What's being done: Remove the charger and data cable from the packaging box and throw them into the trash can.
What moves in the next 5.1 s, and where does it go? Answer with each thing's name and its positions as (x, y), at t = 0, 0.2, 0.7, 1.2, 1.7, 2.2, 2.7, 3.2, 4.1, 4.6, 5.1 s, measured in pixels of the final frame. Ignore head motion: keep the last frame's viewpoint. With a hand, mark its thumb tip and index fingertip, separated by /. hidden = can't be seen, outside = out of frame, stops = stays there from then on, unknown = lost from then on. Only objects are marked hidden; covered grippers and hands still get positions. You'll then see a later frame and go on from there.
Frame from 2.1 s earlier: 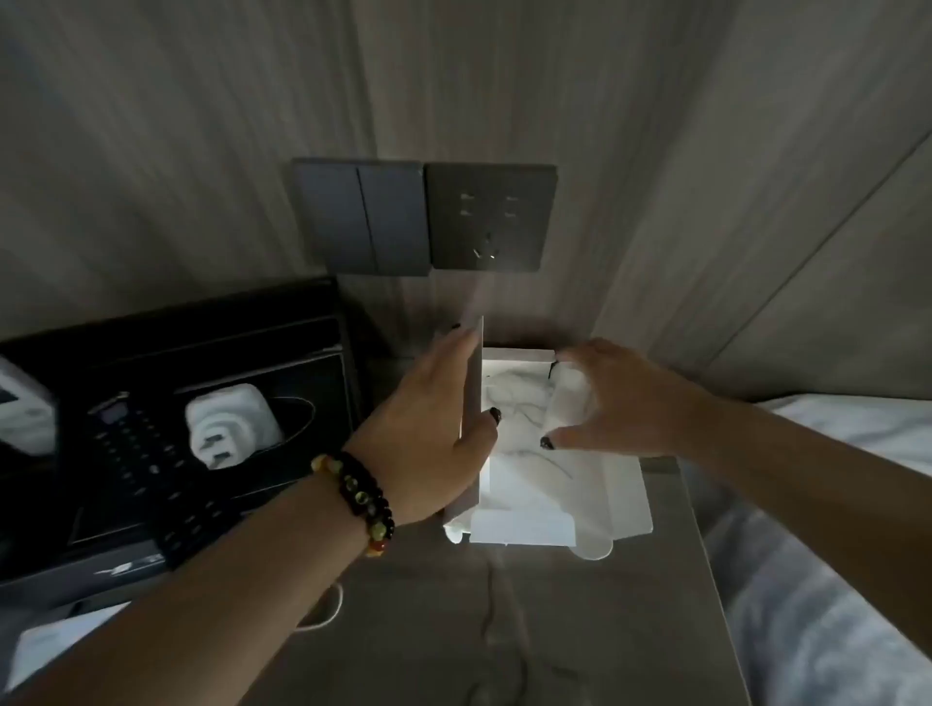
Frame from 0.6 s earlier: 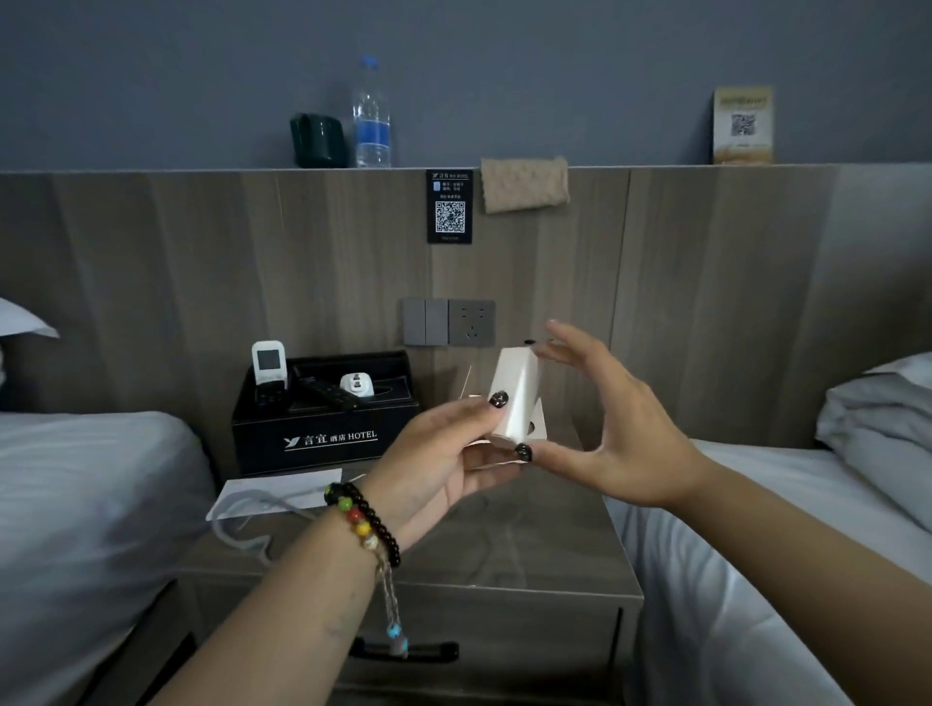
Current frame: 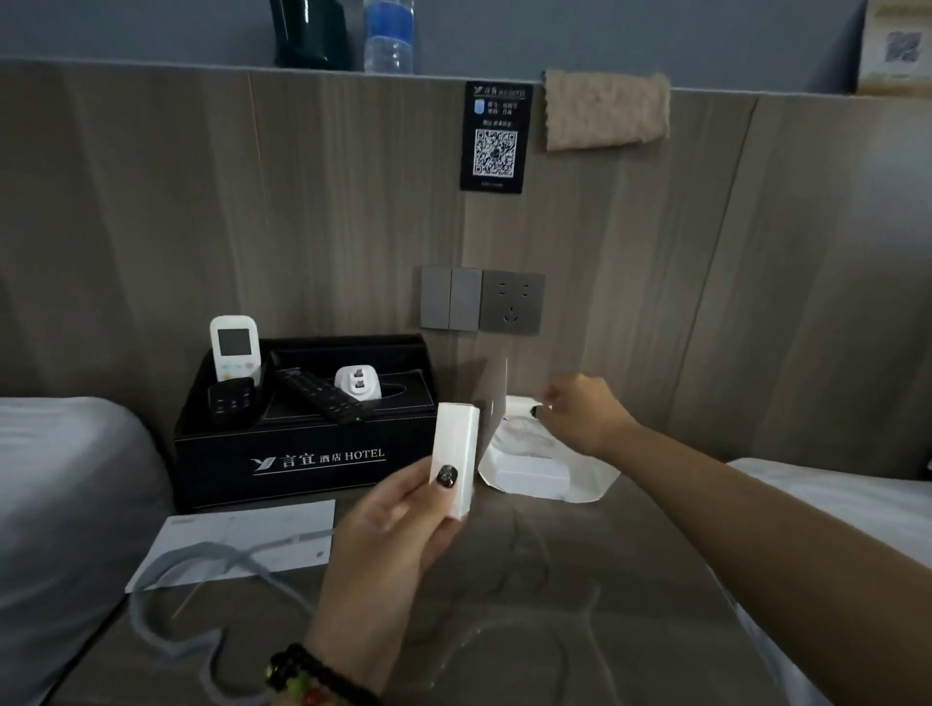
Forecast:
small white rectangular charger: (454, 459) (461, 478) (436, 472) (424, 443) (492, 378) (217, 384) outside outside outside stops
thin white looped cable: (520, 434) (514, 437) (529, 397) (534, 329) (553, 352) (455, 371) outside outside hidden outside outside
left hand: (451, 484)/(452, 458) (474, 489)/(461, 467) (458, 486)/(430, 455) (423, 479)/(442, 456) (522, 409)/(543, 413) (52, 549)/(205, 439) unknown
right hand: (541, 409)/(541, 409) (522, 417)/(538, 430) (547, 381)/(550, 398) (584, 260)/(568, 281) (596, 318)/(581, 331) (502, 284)/(495, 275) outside outside outside outside outside

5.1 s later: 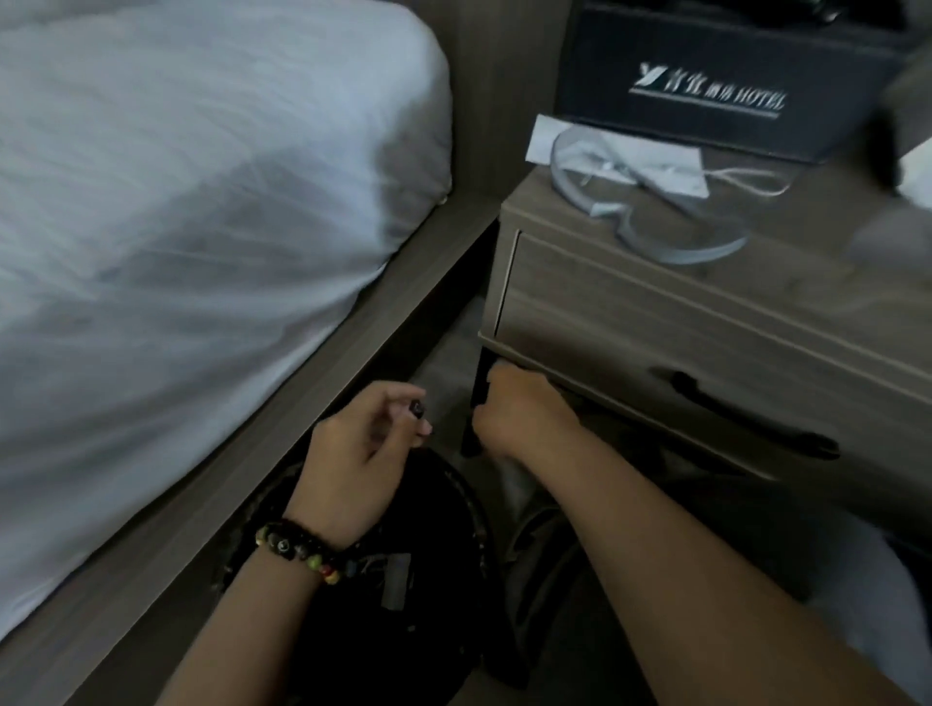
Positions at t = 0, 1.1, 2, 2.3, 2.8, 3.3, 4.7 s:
thin white looped cable: (740, 179) hidden (715, 179) (704, 176) (754, 139) (473, 410) hidden
translucent gray plastic frame: (641, 197) (658, 200) outside outside outside (570, 338) (379, 481)
left hand: (410, 413)/(431, 397) (628, 56)/(584, 95) (673, 156)/(671, 155) (652, 163)/(638, 172) (740, 137)/(764, 146) (474, 450)/(488, 454) (366, 521)/(368, 466)
right hand: (479, 409)/(489, 389) (762, 199)/(831, 97) outside outside outside (570, 434)/(480, 372) (385, 573)/(396, 548)

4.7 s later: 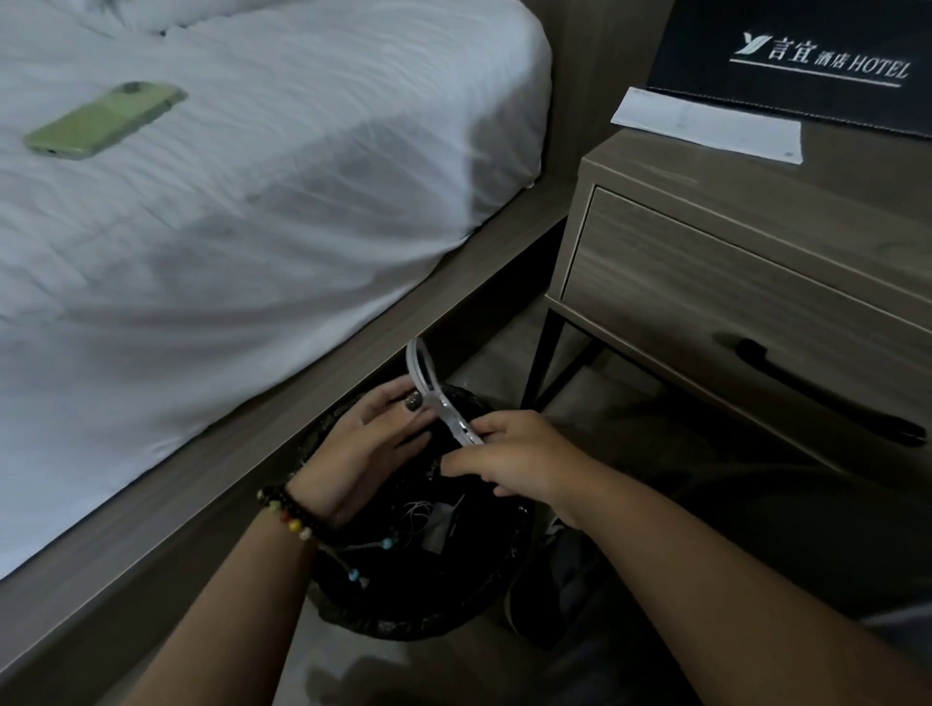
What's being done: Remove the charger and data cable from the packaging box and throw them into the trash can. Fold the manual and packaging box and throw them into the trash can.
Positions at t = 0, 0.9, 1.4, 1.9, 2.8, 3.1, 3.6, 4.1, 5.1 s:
white paper manual: (709, 125) (709, 125) (696, 129) (694, 122) (493, 334) (422, 397) (403, 510) (530, 570) hidden
left hand: (426, 407)/(432, 383) (426, 433)/(414, 405) (681, 85)/(626, 73) (625, 99)/(604, 116) (446, 351)/(432, 272) (463, 449)/(432, 329) (431, 508)/(384, 431) (637, 209)/(667, 197) outside
right hand: (435, 464)/(446, 449) (495, 436)/(517, 361) (796, 316)/(822, 244) (772, 315)/(788, 248) (502, 407)/(534, 277) (419, 491)/(431, 394) (479, 499)/(494, 382) (831, 307)/(887, 162) outside

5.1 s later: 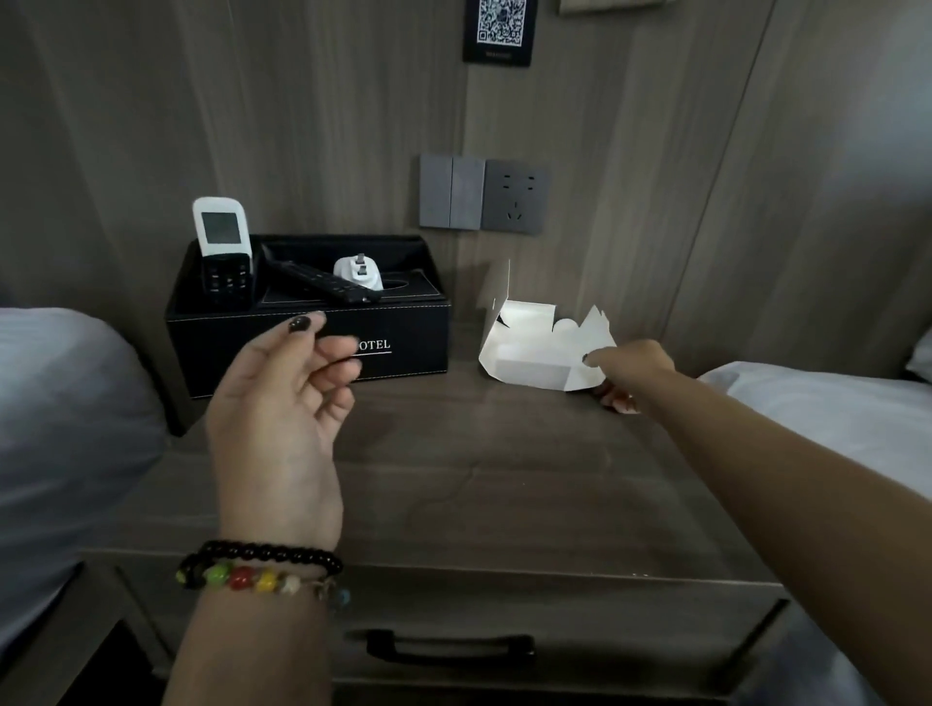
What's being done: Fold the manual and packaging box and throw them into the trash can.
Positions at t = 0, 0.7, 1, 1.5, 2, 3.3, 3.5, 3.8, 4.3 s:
white cardboard packaging box: (543, 346) (622, 260) (639, 286) (627, 362) (623, 389) (659, 467) (710, 492) (724, 462) (797, 463)
left hand: (307, 327)/(323, 316) (392, 359)/(420, 342) (512, 299)/(519, 279) (552, 356)/(589, 334) (597, 402)/(539, 336) unknown
right hand: (588, 366)/(597, 381) (691, 319)/(678, 312) (722, 342)/(696, 340) (726, 377)/(687, 389) (705, 409)/(693, 367) (812, 386)/(747, 420) (827, 396)/(827, 451) (834, 389)/(806, 362) outside/(863, 326)

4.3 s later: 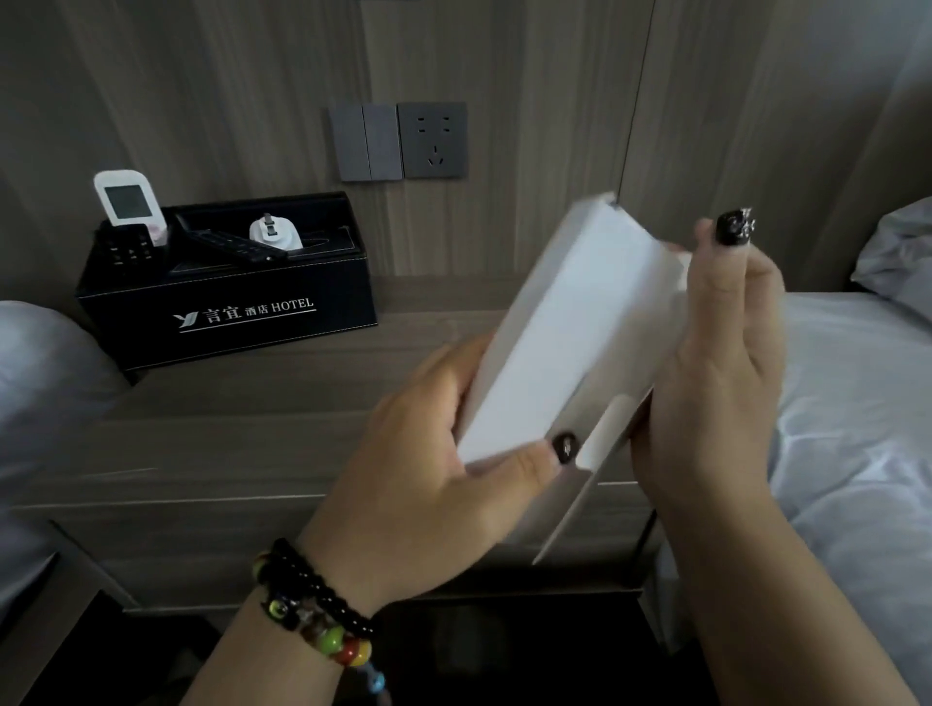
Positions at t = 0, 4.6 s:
white cardboard packaging box: (575, 357) (364, 341)
right hand: (723, 220)/(673, 226) (426, 474)/(442, 313)

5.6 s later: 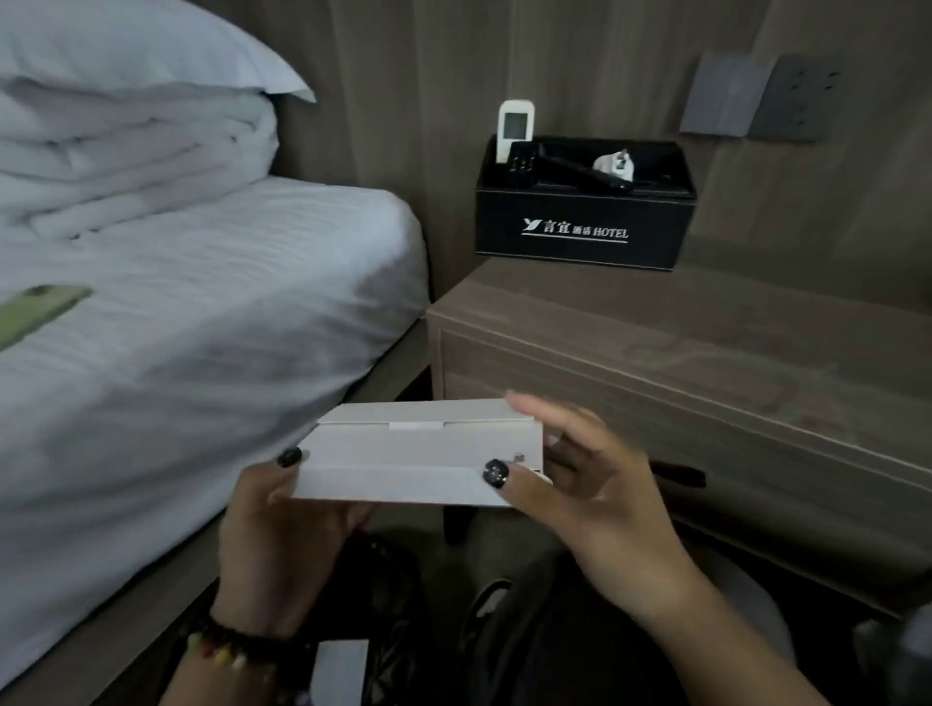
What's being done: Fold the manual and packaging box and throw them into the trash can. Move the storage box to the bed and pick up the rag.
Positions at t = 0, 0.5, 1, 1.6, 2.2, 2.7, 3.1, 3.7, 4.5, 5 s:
white cardboard packaging box: (418, 453) (268, 604) (335, 639) (330, 665) hidden hidden hidden hidden hidden hidden
black hotel storage box with remotes: (582, 207) (582, 207) (582, 207) (582, 207) (582, 207) (582, 207) (579, 194) (581, 194) (648, 150) outside
right hand: (494, 496)/(500, 403) (303, 545)/(315, 479) (379, 555)/(389, 507) (456, 429)/(440, 395) (710, 276)/(692, 252) (589, 159)/(629, 147) (669, 135)/(705, 132) (642, 194)/(655, 192) (732, 146)/(747, 145) outside

